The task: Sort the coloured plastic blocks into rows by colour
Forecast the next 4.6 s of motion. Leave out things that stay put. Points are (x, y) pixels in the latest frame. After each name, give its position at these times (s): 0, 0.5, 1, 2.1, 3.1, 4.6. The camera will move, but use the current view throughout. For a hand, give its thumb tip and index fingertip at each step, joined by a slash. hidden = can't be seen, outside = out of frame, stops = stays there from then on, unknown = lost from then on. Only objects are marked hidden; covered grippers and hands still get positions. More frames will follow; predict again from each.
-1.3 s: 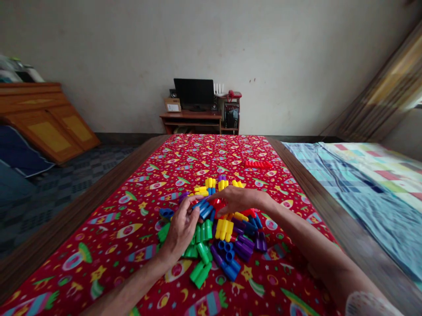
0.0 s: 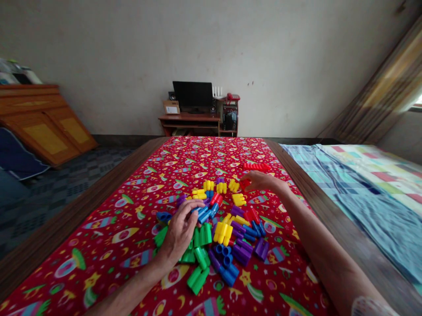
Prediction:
red plastic block: (245, 184) (260, 183) (259, 181) hidden hidden hidden
yellow plastic block: (234, 185) (234, 185) (234, 185) (234, 185) (249, 181) (249, 176)
yellow plastic block: (239, 200) (239, 200) (239, 200) (239, 200) (239, 200) (259, 177)
right hand: (247, 188)/(240, 184) (261, 177)/(258, 178) (263, 184)/(253, 184) (239, 177)/(234, 173) (253, 183)/(245, 180) (258, 181)/(254, 175)

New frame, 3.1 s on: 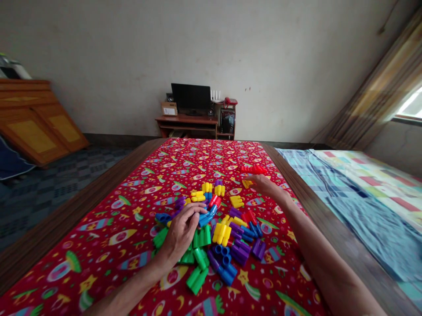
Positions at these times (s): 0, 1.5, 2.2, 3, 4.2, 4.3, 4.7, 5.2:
yellow plastic block: (237, 202) (257, 179) stops
yellow plastic block: (220, 190) (220, 190) (220, 190) (225, 189) (234, 193) (234, 191) (264, 174) (265, 180)
right hand: (250, 185)/(242, 183) (255, 183)/(251, 178) (235, 182)/(231, 178) (221, 194)/(220, 186) (234, 192)/(235, 188) (233, 196)/(230, 192) (262, 177)/(254, 171) (266, 182)/(257, 174)

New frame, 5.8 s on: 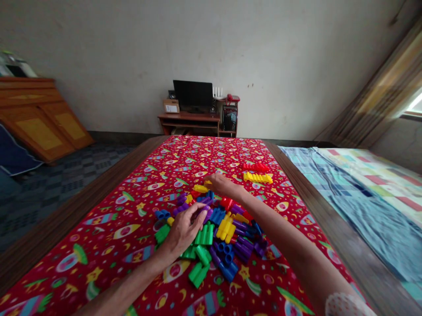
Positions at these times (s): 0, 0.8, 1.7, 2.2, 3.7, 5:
yellow plastic block: (200, 189) (231, 177) (246, 176) stops
yellow plastic block: (208, 183) (208, 183) (208, 183) (211, 187) (266, 176) (266, 176)
purple plastic block: (207, 213) (208, 214) (208, 213) (208, 213) (208, 213) (249, 190)
right hand: (208, 186)/(205, 184) (231, 181)/(225, 176) (248, 168)/(246, 173) (216, 188)/(206, 188) (262, 164)/(256, 160) (253, 193)/(249, 189)

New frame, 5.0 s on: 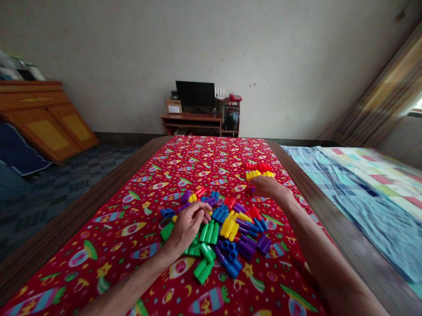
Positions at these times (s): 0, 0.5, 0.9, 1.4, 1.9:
blue plastic block: hidden hidden (244, 211) (221, 204) (263, 186)
left hand: (204, 210)/(210, 212) (225, 234)/(237, 218) (227, 234)/(223, 234) (216, 218)/(219, 199) (215, 217)/(219, 204)
right hand: (254, 192)/(250, 188) (260, 220)/(253, 210) (237, 219)/(232, 207) (209, 209)/(212, 209) (261, 183)/(266, 193)

